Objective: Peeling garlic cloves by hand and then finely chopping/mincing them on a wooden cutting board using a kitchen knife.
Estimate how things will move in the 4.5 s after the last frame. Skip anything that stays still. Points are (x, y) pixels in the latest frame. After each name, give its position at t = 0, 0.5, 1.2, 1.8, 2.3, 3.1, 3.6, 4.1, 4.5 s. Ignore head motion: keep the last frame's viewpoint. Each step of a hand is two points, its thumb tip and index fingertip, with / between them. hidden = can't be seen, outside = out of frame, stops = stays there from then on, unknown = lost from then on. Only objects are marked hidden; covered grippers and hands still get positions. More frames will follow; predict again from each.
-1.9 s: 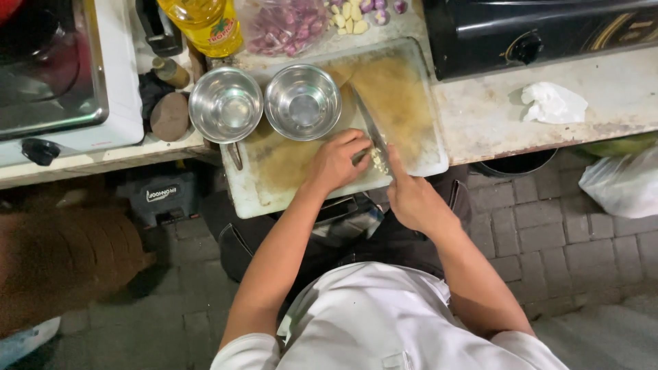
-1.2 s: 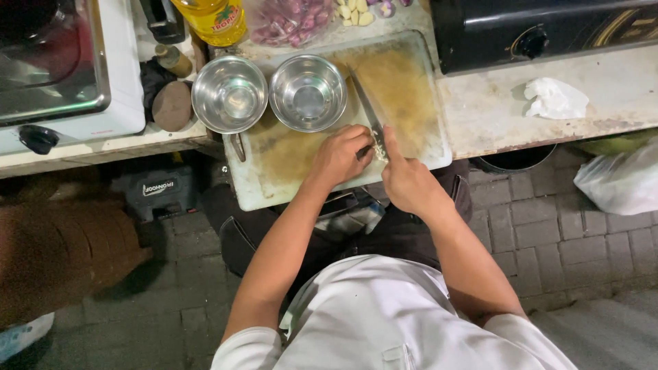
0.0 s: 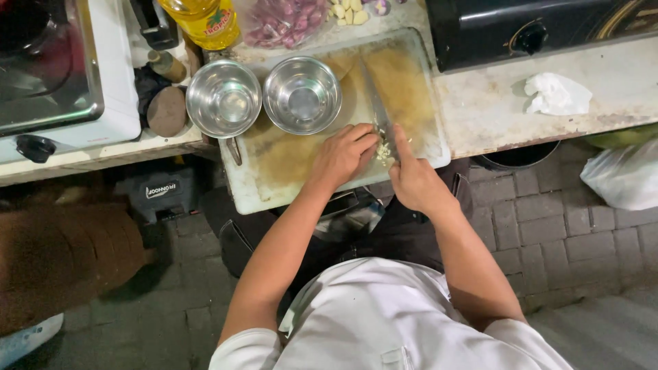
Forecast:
kitchen knife with black handle: (383, 121) (379, 119) (368, 131) (390, 120) (368, 110) (316, 95) (340, 124) (343, 110) (339, 108)
bunch of minced garlic: (383, 152) (380, 152) (371, 157) (371, 157) hidden hidden hidden (353, 113) (347, 106)
left hand: (375, 143)/(374, 145) (371, 144)/(373, 145) (364, 139)/(365, 139) (345, 124)/(347, 129) (290, 105)/(290, 108) (319, 134)/(320, 102) (320, 123)/(305, 87) (282, 94)/(288, 99) (294, 105)/(292, 106)
right hand: (398, 166)/(397, 129) (392, 165)/(392, 125) (387, 176)/(385, 136) (396, 150)/(396, 138) (379, 142)/(380, 125) (334, 127)/(332, 97) (361, 158)/(359, 124) (376, 157)/(380, 123) (372, 153)/(375, 122)

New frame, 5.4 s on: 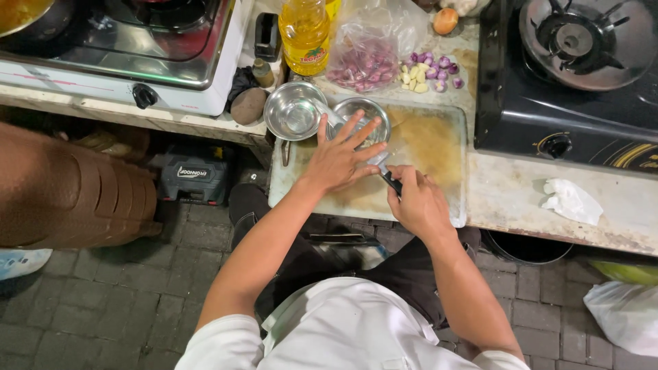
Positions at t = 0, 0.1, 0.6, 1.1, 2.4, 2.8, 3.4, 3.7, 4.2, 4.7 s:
kitchen knife with black handle: (372, 156) (377, 156) (482, 217) (455, 226) (413, 182) (376, 198) (416, 224) (366, 205) (376, 192) (382, 200)
left hand: (382, 169)/(392, 144) (377, 166)/(389, 138) (351, 134)/(357, 134) (395, 139)/(392, 128) (435, 171)/(419, 136) (350, 89)/(341, 72) (310, 89)/(359, 68) (298, 97)/(342, 73) (291, 95)/(343, 66) (281, 103)/(332, 72)
right hand: (391, 191)/(398, 176) (398, 194)/(406, 181) (503, 263)/(516, 242) (464, 257)/(465, 245) (401, 230)/(405, 227) (387, 235)/(385, 227) (431, 258)/(429, 245) (389, 236)/(386, 227) (391, 218)/(390, 211) (395, 227)/(394, 219)

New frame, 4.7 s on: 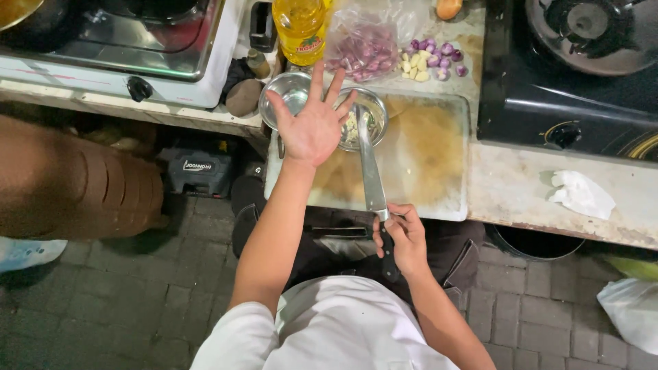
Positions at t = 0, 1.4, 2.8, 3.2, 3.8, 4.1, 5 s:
kitchen knife with black handle: (374, 193) (409, 204) (447, 231) (441, 231) (441, 215) (437, 215) (430, 211)
left hand: (268, 94)/(320, 61) (366, 131)/(359, 111) (399, 172)/(397, 176) (359, 126)/(361, 134) (392, 173)/(395, 177) (390, 205)/(390, 206) (385, 216)/(381, 218)
right hand: (387, 221)/(386, 213) (415, 242)/(411, 229) (455, 264)/(457, 249) (448, 263)/(450, 246) (443, 252)/(442, 237) (439, 249)/(438, 233) (433, 248)/(433, 234)

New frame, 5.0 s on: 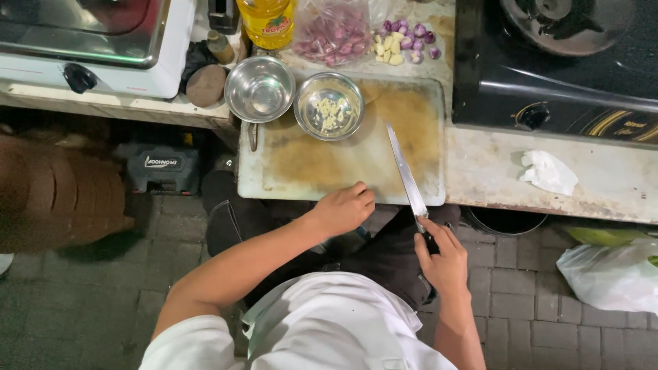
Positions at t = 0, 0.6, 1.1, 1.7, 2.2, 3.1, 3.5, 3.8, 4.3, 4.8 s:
kitchen knife with black handle: (414, 197) (409, 198) (395, 184) (409, 201) (442, 183) (441, 146) (438, 184) (403, 203) (386, 202) (387, 204)
left hand: (369, 204)/(365, 207) (353, 152)/(356, 155) (372, 176)/(383, 149) (323, 120)/(334, 100) (350, 83)/(335, 78) (411, 78)/(411, 74) (387, 168)/(390, 167) (390, 145)/(390, 145) (444, 177)/(449, 153) (445, 155)/(455, 133)
right hand: (418, 234)/(419, 220) (414, 234)/(413, 220) (403, 218)/(400, 205) (417, 234)/(415, 223) (446, 215)/(447, 199) (445, 176)/(442, 159) (448, 211)/(438, 203) (416, 225)/(406, 225) (400, 219)/(391, 222) (400, 215)/(392, 224)

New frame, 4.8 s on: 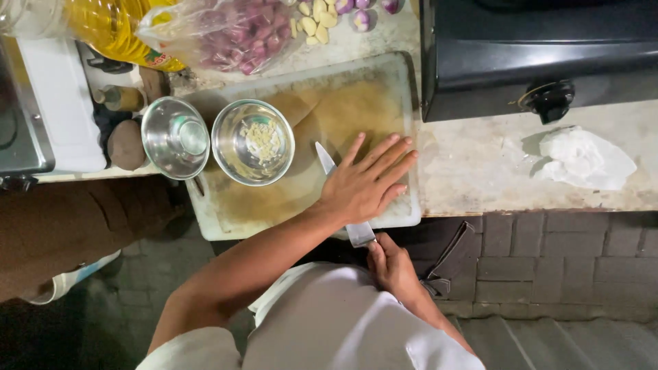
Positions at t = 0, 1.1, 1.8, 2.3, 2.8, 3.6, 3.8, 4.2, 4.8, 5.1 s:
kitchen knife with black handle: (358, 228) (358, 219) (358, 215) (375, 228) (369, 242) (345, 242) (343, 238) (333, 222) (335, 219) (337, 218)
peeled garlic clove: (340, 199) (340, 199) (340, 199) (340, 199) (342, 200) (337, 204) (338, 205) (332, 211) stops
left hand: (406, 188)/(419, 153) (408, 181)/(415, 141) unknown
right hand: (371, 243)/(366, 249) (372, 233)/(367, 251) (373, 232)/(366, 243) (388, 249)/(378, 256) (375, 280)/(383, 251) (354, 280)/(351, 252) (354, 278)/(351, 249) (345, 259)/(341, 223) (346, 264)/(343, 225) (350, 262)/(349, 224)

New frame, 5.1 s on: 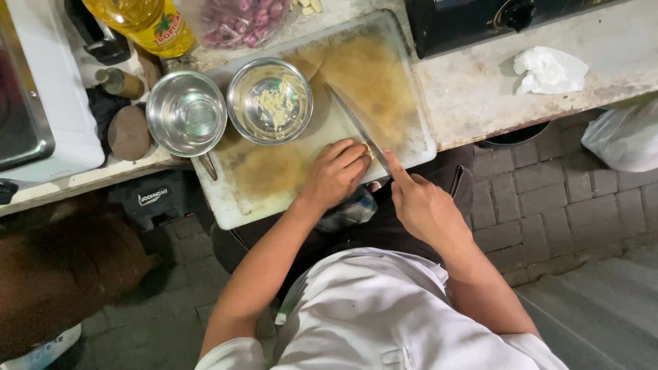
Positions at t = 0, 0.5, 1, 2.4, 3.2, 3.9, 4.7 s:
kitchen knife with black handle: (375, 149) (390, 152) (377, 152) (373, 147) (374, 150) (369, 152) (364, 144)
right hand: (398, 189)/(388, 153) (404, 192)/(400, 154) (387, 195)/(389, 155) (389, 189)/(383, 149) (394, 200)/(387, 159) (384, 202)/(377, 163) (389, 195)/(377, 153)

